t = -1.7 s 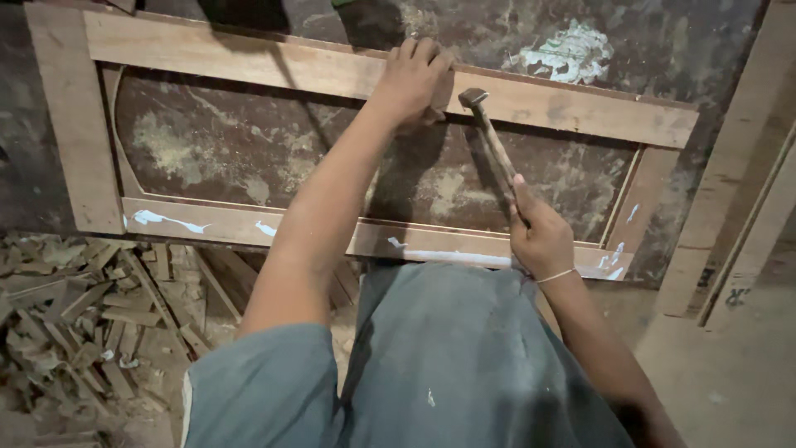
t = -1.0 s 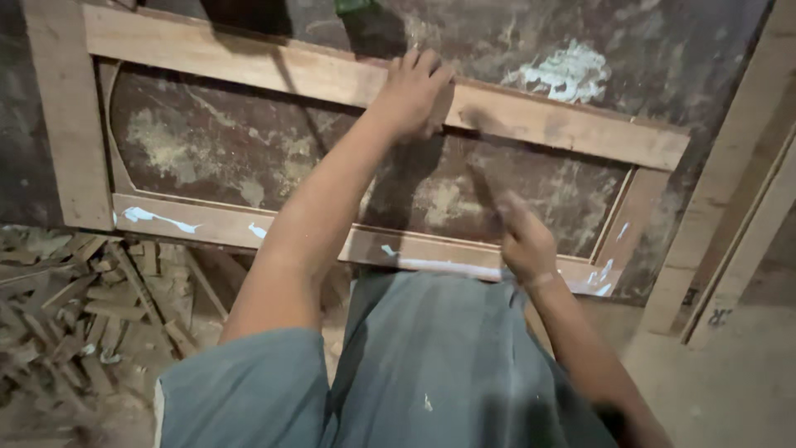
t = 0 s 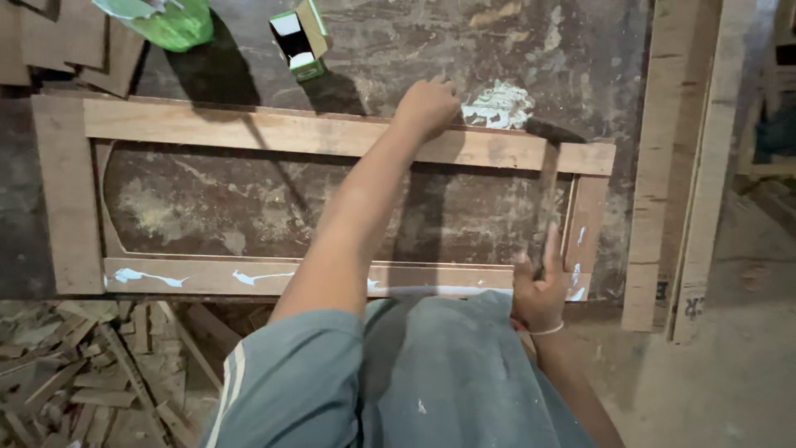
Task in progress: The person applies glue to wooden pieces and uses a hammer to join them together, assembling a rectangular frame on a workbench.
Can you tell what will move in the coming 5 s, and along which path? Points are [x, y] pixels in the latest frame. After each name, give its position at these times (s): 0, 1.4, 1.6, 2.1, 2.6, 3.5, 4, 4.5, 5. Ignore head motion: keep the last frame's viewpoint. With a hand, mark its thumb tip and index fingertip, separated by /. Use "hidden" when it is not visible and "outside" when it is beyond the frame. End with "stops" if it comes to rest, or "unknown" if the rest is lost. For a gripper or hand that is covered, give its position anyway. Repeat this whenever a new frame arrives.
hammer with wooden handle: [547, 189] [459, 166] [442, 178] [485, 168] [462, 189] [459, 188] [421, 177] [381, 158] [392, 158]
left hand: [448, 110]/[446, 110] [403, 138]/[402, 132] [394, 139]/[394, 112] [397, 131]/[388, 103] [357, 94]/[364, 83] [355, 108]/[358, 107] [336, 136]/[334, 129] [344, 133]/[336, 124] [330, 119]/[315, 117]
right hand: [518, 256]/[552, 224] [481, 237]/[480, 206] [475, 243]/[466, 209] [489, 240]/[490, 213] [477, 247]/[480, 215] [476, 248]/[478, 217] [457, 236]/[453, 203] [437, 221]/[410, 185] [438, 219]/[417, 187]

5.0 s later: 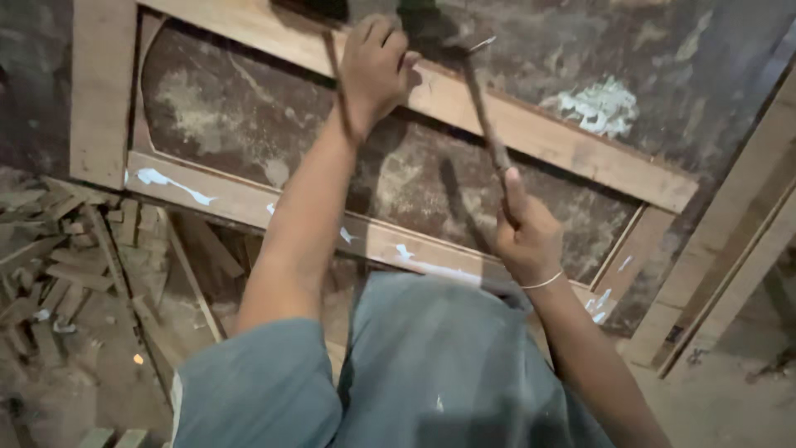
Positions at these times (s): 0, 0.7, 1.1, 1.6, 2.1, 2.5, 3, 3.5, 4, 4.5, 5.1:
hammer with wooden handle: [486, 123] [480, 137] [459, 137] [510, 150] [480, 146] [482, 141] [480, 141] [493, 128] [435, 99] [410, 82] [415, 89]
left hand: [417, 51]/[402, 42] [411, 47]/[395, 47] [405, 41]/[393, 40] [406, 42]/[394, 38] [387, 9]/[377, 3] outside outside [337, 79]/[320, 72] [351, 18]/[347, 15] [360, 39]/[353, 30] [354, 30]/[347, 14]
right hand: [504, 205]/[511, 166] [502, 216]/[503, 176] [492, 211]/[481, 194] [504, 212]/[496, 192] [497, 213]/[500, 175] [492, 210]/[498, 175] [490, 209]/[498, 174] [490, 196]/[512, 161] [461, 173]/[470, 133] [461, 162]/[443, 114] [463, 164]/[445, 142]

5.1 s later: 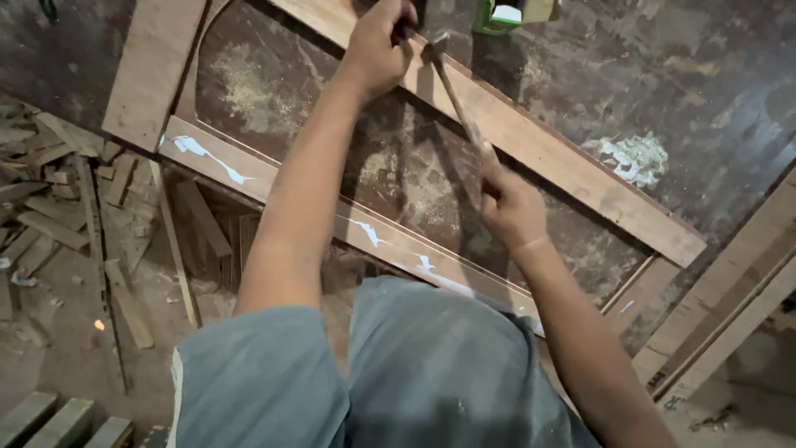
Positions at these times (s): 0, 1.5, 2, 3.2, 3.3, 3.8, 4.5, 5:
hammer with wooden handle: [459, 109] [516, 237] [465, 285] [343, 60] [342, 57] [357, 69] [359, 129] [397, 215]
left hand: [407, 41]/[404, 24] [334, 32]/[343, 38] [305, 125]/[312, 129] [319, 7]/outside [320, 8]/outside outside outside [415, 35]/[425, 12]
right hand: [492, 189]/[481, 166] [512, 302]/[532, 271] [456, 347]/[483, 315] [337, 147]/[349, 82] [336, 147]/[352, 81] [336, 132]/[358, 87] [341, 155]/[365, 110] [363, 260]/[391, 240]

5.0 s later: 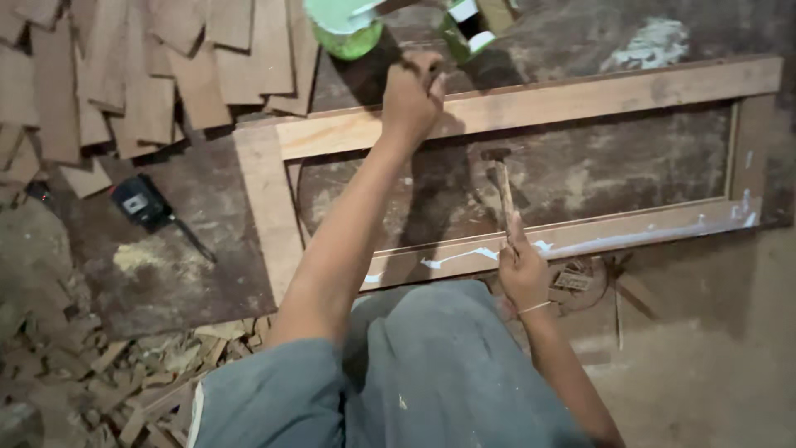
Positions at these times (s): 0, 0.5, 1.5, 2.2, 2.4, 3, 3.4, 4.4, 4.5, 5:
hammer with wooden handle: [506, 199] [430, 159] [423, 156] [517, 209] [517, 210] [517, 212] [523, 208] [486, 172] [486, 166] [483, 153]
left hand: [436, 82]/[432, 65] [322, 101]/[314, 94] [327, 104]/[317, 92] [458, 6]/[455, 9] [449, 21]/[448, 13] [464, 7]/outside [421, 111]/[415, 111] [448, 126]/[443, 115] stops
right hand: [505, 246]/[515, 219] [451, 198]/[449, 167] [456, 199]/[434, 163] [513, 253]/[528, 221] [514, 250]/[530, 218] [516, 255]/[530, 220] [517, 251]/[533, 214] [503, 233]/[511, 199] [501, 226]/[507, 193] [497, 218]/[502, 185]

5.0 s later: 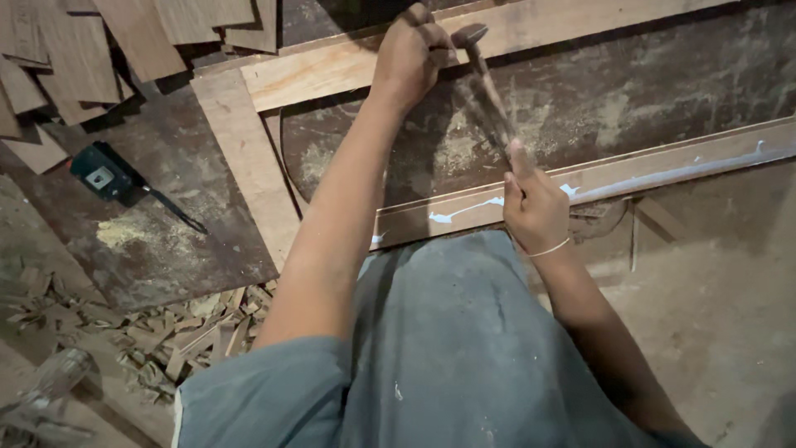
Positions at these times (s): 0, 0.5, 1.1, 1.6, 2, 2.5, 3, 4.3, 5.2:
hammer with wooden handle: [493, 96] [484, 105] [525, 118] [481, 94] [491, 113] [542, 100] [439, 108] [303, 127] [291, 123]
left hand: [445, 54]/[446, 44] [432, 38]/[436, 21] [408, 8]/[408, 5] [420, 16]/[422, 10] [415, 19]/outside [318, 140]/[326, 134] [242, 124]/[227, 116] [242, 114]/[233, 112] [227, 131]/[206, 113]
right hand: [507, 175]/[516, 137] [502, 176]/[512, 138] [507, 179]/[522, 149] [494, 174]/[502, 144] [505, 188]/[512, 154] [526, 184]/[554, 160] [468, 183]/[467, 146] [371, 170]/[328, 142] [374, 175]/[323, 147]

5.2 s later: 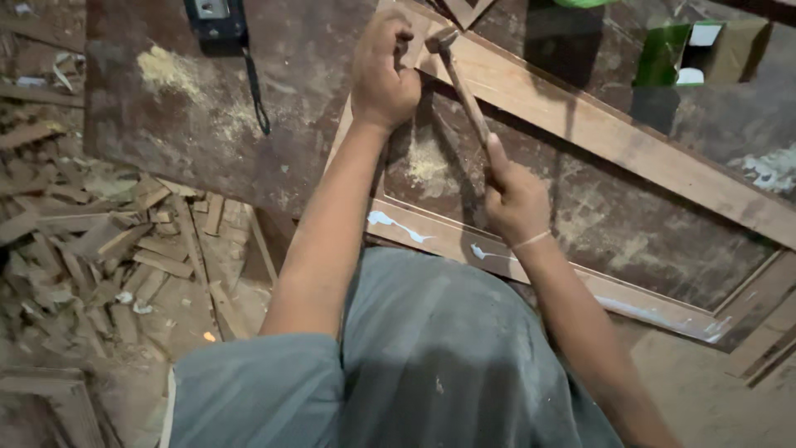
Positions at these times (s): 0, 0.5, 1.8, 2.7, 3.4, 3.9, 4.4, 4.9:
hammer with wooden handle: [469, 102] [510, 131] [563, 239] [571, 233] [578, 227] [565, 208] stops
left hand: [401, 63]/[407, 35] [400, 68]/[406, 41] [619, 139]/[627, 124] [609, 118]/[611, 121] [523, 115]/[529, 111] [532, 93]/[536, 79] [532, 98]/[543, 76] [533, 82]/[532, 64]
right hand: [498, 191]/[493, 144] [507, 191]/[515, 153] [550, 294]/[571, 268] [556, 285]/[577, 259] [554, 282]/[581, 258] [545, 266]/[550, 251] [545, 266]/[554, 246] [543, 266]/[556, 245]

